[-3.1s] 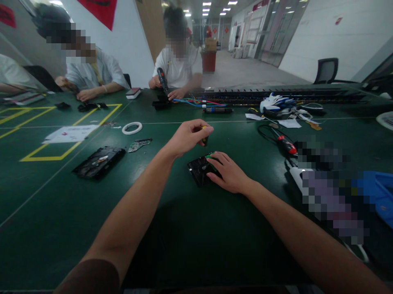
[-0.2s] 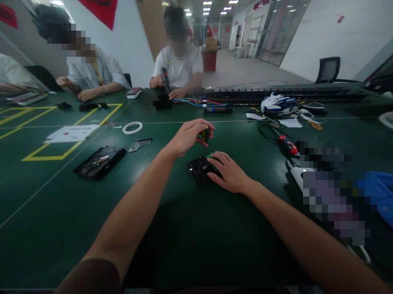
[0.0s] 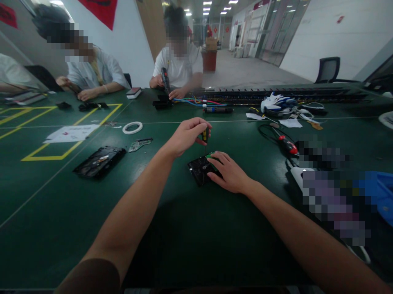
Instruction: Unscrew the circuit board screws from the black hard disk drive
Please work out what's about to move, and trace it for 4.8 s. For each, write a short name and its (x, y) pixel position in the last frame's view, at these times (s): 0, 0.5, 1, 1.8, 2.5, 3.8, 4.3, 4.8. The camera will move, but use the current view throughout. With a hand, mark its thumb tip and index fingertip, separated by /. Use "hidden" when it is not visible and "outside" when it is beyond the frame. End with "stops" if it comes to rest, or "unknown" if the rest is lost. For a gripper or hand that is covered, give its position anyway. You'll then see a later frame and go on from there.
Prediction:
right hand: (209, 174)/(206, 161) (209, 174)/(206, 160) (209, 174)/(206, 160) (209, 174)/(207, 160) (212, 169)/(214, 147) (209, 173)/(207, 156) stops

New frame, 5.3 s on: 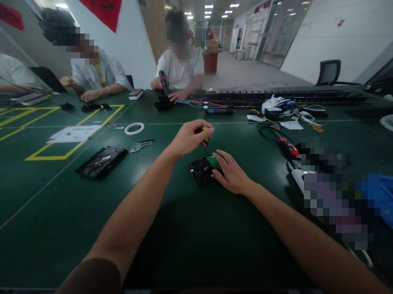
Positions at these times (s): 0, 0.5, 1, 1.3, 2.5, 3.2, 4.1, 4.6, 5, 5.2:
yellow and black screwdriver: (206, 140) (207, 140) (206, 141) (207, 141) (207, 141) (207, 139) (219, 140) (244, 142) (244, 147) (239, 145)
left hand: (214, 130)/(214, 132) (215, 129)/(214, 132) (215, 128)/(214, 133) (214, 127)/(214, 132) (215, 129)/(213, 131) (214, 131)/(215, 130) (224, 135)/(225, 130) (223, 136)/(223, 121) (219, 142)/(219, 138) (225, 166)/(214, 144)
right hand: (213, 171)/(212, 154) (220, 163)/(215, 151) (220, 163)/(215, 152) (219, 163)/(214, 152) (213, 171)/(209, 158) (213, 172)/(209, 159) (222, 159)/(228, 140) (244, 148)/(244, 134) (239, 148)/(240, 145) (238, 146)/(236, 143)

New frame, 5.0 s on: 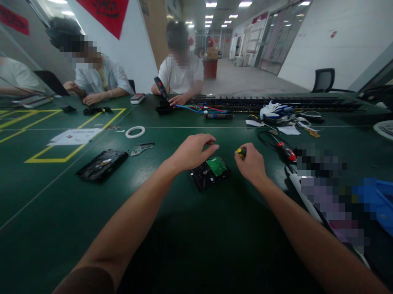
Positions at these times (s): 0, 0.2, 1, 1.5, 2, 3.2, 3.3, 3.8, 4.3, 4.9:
yellow and black screwdriver: (243, 152) (238, 150) (231, 147) (236, 164) (239, 168) (239, 169) (240, 169) (235, 173) stops
black hard disk drive with green circuit board: (210, 172) (210, 172) (211, 170) (214, 178) (216, 184) stops
left hand: (219, 147)/(218, 143) (224, 170)/(213, 149) (223, 184)/(217, 156) (214, 198)/(223, 164) (219, 206)/(229, 174) (226, 203)/(230, 178) stops
right hand: (238, 153)/(239, 149) (237, 151)/(234, 148) (231, 148)/(231, 145) (238, 164)/(235, 161) (240, 167)/(237, 165) (238, 169)/(235, 168) (238, 169)/(234, 168) (233, 173)/(230, 172) stops

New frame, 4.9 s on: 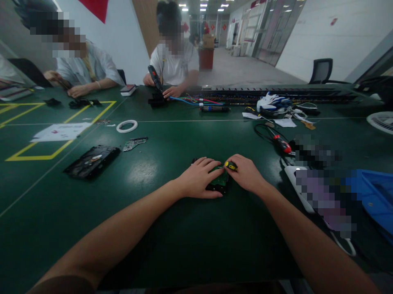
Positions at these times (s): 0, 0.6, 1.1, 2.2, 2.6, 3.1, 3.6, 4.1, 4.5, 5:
yellow and black screwdriver: (232, 166) (232, 166) (232, 165) (247, 145) (248, 143) (244, 146) stops
black hard disk drive with green circuit board: (210, 176) (211, 177) (210, 176) (208, 167) stops
left hand: (221, 196)/(226, 171) (221, 196)/(226, 171) (221, 197)/(227, 171) (218, 185)/(222, 162) (218, 184)/(222, 162) (224, 184)/(223, 163) stops
right hand: (227, 167)/(227, 167) (226, 166)/(226, 167) (227, 166)/(227, 166) (243, 148)/(250, 133) (244, 149)/(253, 131) (240, 152)/(251, 135) stops

